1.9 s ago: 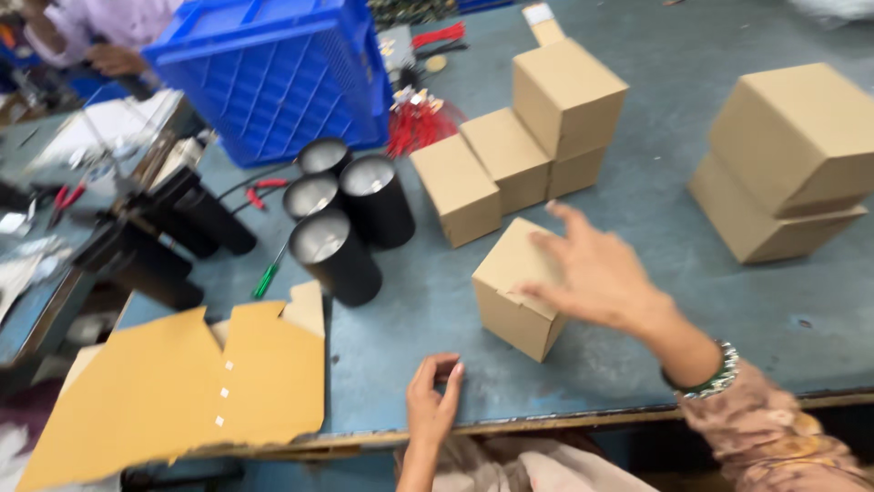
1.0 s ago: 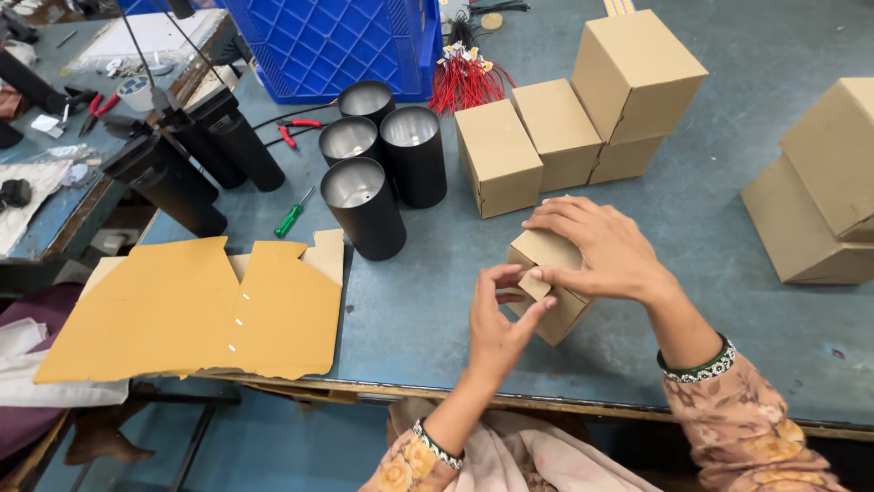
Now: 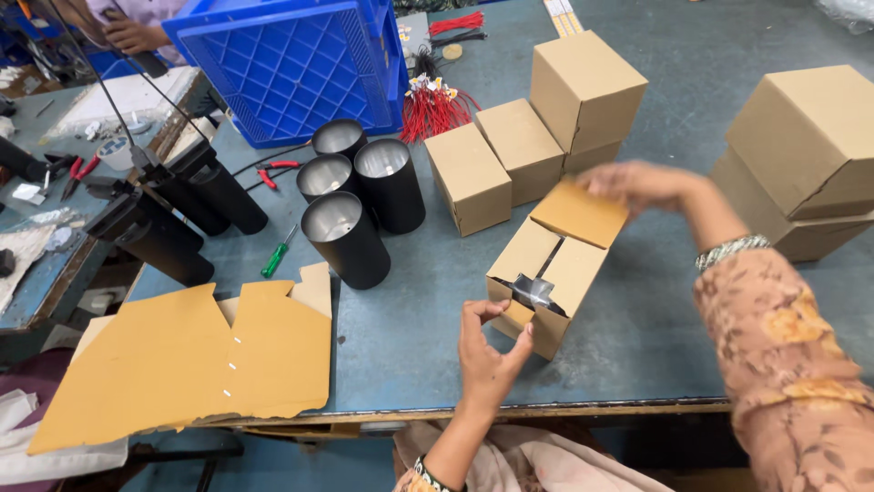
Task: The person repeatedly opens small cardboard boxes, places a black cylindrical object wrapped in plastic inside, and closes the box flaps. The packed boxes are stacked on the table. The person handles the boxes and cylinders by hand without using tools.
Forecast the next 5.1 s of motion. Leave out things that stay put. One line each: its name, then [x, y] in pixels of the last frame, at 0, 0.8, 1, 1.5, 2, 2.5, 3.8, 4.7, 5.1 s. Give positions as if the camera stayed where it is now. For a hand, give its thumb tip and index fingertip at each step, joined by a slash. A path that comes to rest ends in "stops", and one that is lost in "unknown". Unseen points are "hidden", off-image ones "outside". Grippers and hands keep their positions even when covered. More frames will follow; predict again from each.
small brown cardboard box: [548, 284] [551, 290] [564, 290] [550, 289] [544, 287] [551, 297] [549, 334] [548, 320] [546, 323]
black cylinder with silver interior: hidden [568, 283] [568, 283] [553, 275] [549, 283] [549, 283] [549, 283] [535, 321] [526, 314]
clear plastic bag: [533, 290] [533, 290] [533, 290] [554, 273] [545, 269] [551, 295] [537, 354] [510, 327] [499, 321]
left hand: [529, 324]/[499, 307] [527, 281]/[510, 254] [551, 287]/[523, 247] [481, 247]/[492, 238] [558, 289]/[543, 279] [555, 333]/[544, 315] [518, 321]/[519, 212] [533, 373]/[503, 292] [535, 372]/[491, 296]
right hand: [592, 188]/[578, 187] [595, 302]/[595, 258] [606, 309]/[633, 300] [623, 294]/[630, 297] [563, 305]/[558, 286] [590, 313]/[592, 301] [607, 315]/[618, 307] [570, 308]/[542, 293] [578, 351]/[552, 334]

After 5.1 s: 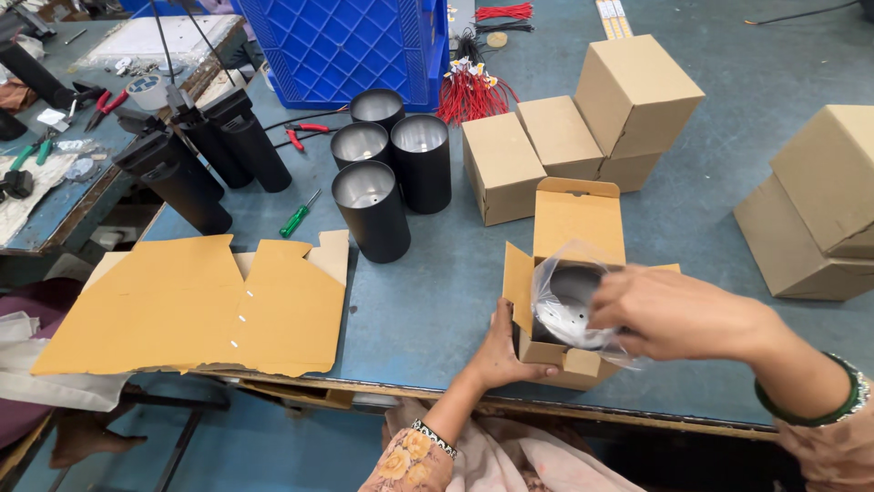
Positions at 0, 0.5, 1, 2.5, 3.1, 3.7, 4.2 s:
small brown cardboard box: [571, 325] [580, 322] [579, 310] [565, 317] [562, 316] [560, 312] [586, 328]
black cylinder with silver interior: [571, 306] [579, 304] [707, 159] [434, 199] [428, 207] stops
clear plastic bag: [574, 298] [575, 295] [610, 241] [566, 308] [570, 302] [571, 327] [600, 338]
left hand: [554, 373]/[518, 291] [557, 373]/[519, 286] [549, 373]/[505, 280] [462, 228]/[401, 205] [558, 325]/[556, 273] [545, 312]/[540, 274] [564, 318]/[561, 270]
right hand: [611, 354]/[585, 334] [609, 346]/[589, 334] [740, 263]/[730, 247] [566, 353]/[582, 338] [570, 343]/[576, 334] [597, 285]/[578, 247] [600, 282]/[592, 245]

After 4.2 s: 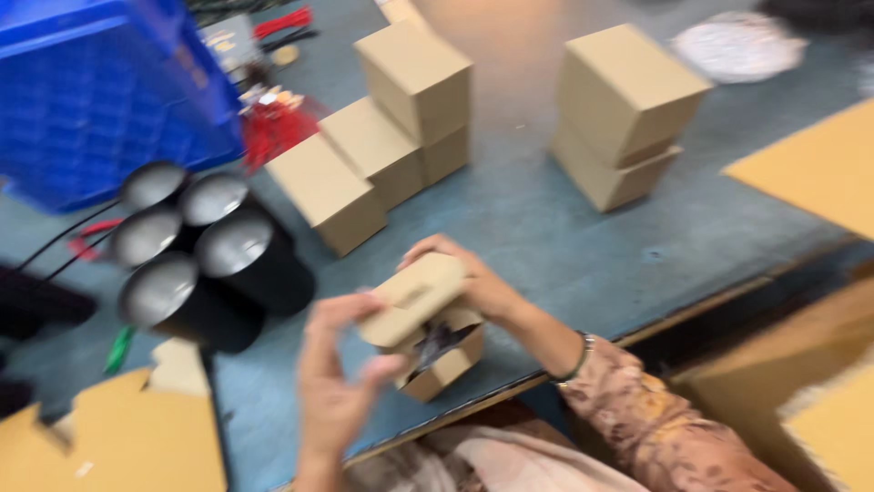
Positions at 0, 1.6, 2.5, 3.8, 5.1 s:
small brown cardboard box: [430, 332] [433, 310] [405, 318] [330, 115] [330, 115]
small brown cardboard box: hidden [613, 92] [613, 92] [613, 92] [433, 313]
right hand: [428, 281]/[409, 247] [455, 389]/[444, 357] [438, 384]/[408, 328] [400, 169]/[449, 110] [412, 296]/[404, 232]

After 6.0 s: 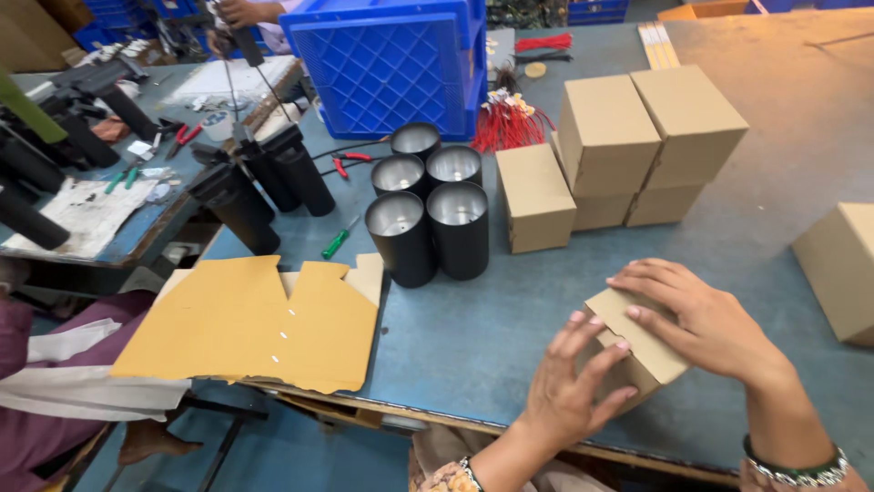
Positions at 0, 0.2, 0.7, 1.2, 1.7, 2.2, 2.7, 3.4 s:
small brown cardboard box: [632, 344] [629, 344] [625, 344] [616, 356] [635, 341] [634, 346] [631, 351] [648, 346]
left hand: [631, 388]/[623, 346] [627, 379]/[619, 346] [589, 345]/[574, 322] [582, 368]/[561, 347] [587, 369]/[565, 352] [576, 348]/[552, 311] [616, 330]/[627, 281] [582, 289]/[590, 295]
right hand: [634, 315]/[616, 284] [635, 312]/[620, 284] [607, 331]/[619, 275] [584, 340]/[605, 288] [743, 231]/[681, 222] [788, 296]/[781, 279] [641, 379]/[639, 332] [662, 402]/[680, 403]

